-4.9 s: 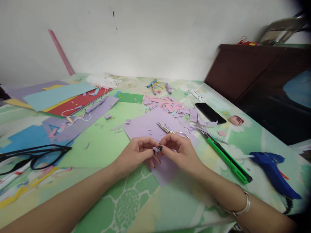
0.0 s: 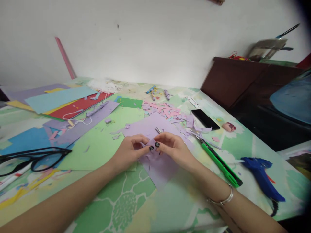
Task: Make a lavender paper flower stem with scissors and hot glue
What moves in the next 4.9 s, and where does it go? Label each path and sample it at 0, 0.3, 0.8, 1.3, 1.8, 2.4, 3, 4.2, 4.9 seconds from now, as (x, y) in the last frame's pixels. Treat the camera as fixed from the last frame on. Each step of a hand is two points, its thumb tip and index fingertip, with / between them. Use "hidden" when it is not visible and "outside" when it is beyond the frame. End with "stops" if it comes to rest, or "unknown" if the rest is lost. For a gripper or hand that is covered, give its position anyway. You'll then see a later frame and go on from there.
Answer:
left hand: (154, 147)/(153, 150) (154, 152)/(155, 146) (152, 147)/(152, 147) (153, 145)/(150, 145) (153, 145)/(151, 146) (152, 145)/(150, 145) (152, 145)/(149, 145) (153, 146)/(152, 144) (149, 145)/(146, 140)
right hand: (156, 144)/(155, 142) (158, 140)/(159, 140) (158, 144)/(158, 134) (154, 148)/(156, 143) (154, 146)/(156, 144) (156, 144)/(157, 142) (154, 144)/(158, 144) (154, 145)/(156, 143) (158, 141)/(159, 141)

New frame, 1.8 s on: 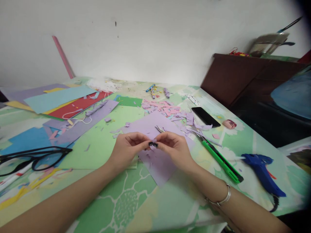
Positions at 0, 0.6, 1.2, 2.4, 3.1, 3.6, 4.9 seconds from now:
small lavender paper piece: (153, 142) (153, 140) (153, 139) (152, 141) (150, 139) (151, 145) (154, 148)
left hand: (153, 143)/(151, 144) (152, 143)/(151, 143) (153, 143)/(150, 143) (153, 144)/(152, 142) (149, 143)/(146, 138) (151, 147)/(143, 140) (151, 149)/(155, 151)
right hand: (155, 144)/(156, 142) (156, 142)/(157, 140) (154, 141)/(158, 142) (154, 142)/(156, 141) (158, 139)/(159, 139) (154, 147)/(154, 149) (159, 151)/(155, 153)

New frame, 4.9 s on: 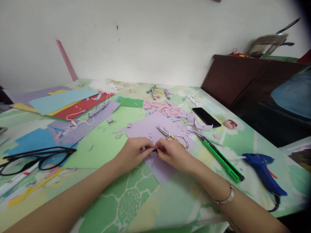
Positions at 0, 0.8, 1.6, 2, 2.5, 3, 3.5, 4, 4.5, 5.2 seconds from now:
metal scissors with gold handles: (170, 136) (172, 139) (165, 147) (161, 148) (161, 148) (161, 149) (162, 149) (162, 150) (163, 151) (168, 142)
small lavender paper piece: (155, 148) (148, 136) (148, 134) (148, 136) (149, 137) (148, 138) (148, 139) (147, 141) (146, 144) (147, 137)
left hand: (153, 149)/(157, 151) (149, 138)/(147, 137) (149, 134)/(149, 137) (150, 137)/(151, 141) (151, 139)/(151, 142) (151, 139)/(151, 142) (150, 141)/(151, 145) (147, 143)/(149, 147) (147, 146)/(150, 148) (145, 137)/(149, 136)
right hand: (160, 151)/(156, 153) (173, 143)/(174, 135) (154, 153)/(167, 154) (151, 155)/(164, 155) (149, 154)/(162, 155) (151, 153)/(162, 156) (152, 154)/(163, 156) (152, 157)/(165, 156) (154, 158)/(167, 157) (157, 146)/(171, 149)

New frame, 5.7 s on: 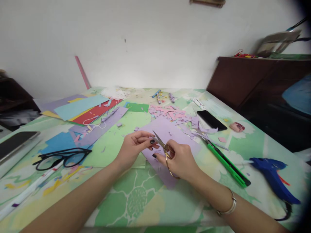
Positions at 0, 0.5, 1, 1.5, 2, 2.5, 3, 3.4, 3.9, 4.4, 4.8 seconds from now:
metal scissors with gold handles: (166, 149) (165, 149) (164, 148) (165, 149) (166, 150) (166, 151) (167, 151) (171, 146) (168, 149) stops
right hand: (156, 155)/(167, 153) (158, 153)/(166, 151) (158, 154)/(166, 151) (158, 152)/(167, 154) (159, 154)/(168, 154) (160, 154)/(169, 154) (162, 153)/(170, 155) (163, 148)/(174, 153) (160, 153)/(172, 156) stops

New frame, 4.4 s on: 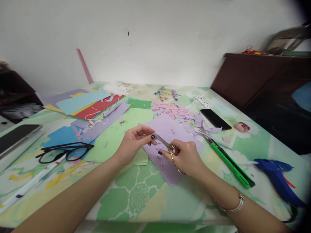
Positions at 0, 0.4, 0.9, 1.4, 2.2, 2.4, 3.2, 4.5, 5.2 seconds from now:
left hand: (155, 136)/(154, 133) (156, 137)/(155, 134) (155, 136)/(154, 133) (153, 134)/(152, 131) (155, 135)/(155, 136) (157, 138)/(157, 140) (156, 137)/(156, 135) stops

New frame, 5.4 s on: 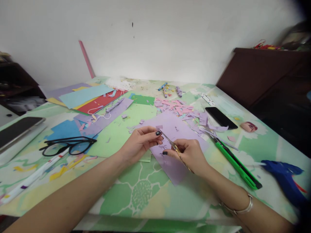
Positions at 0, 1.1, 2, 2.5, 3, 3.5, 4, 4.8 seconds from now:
small lavender paper piece: (159, 129) (163, 132) (162, 133) stops

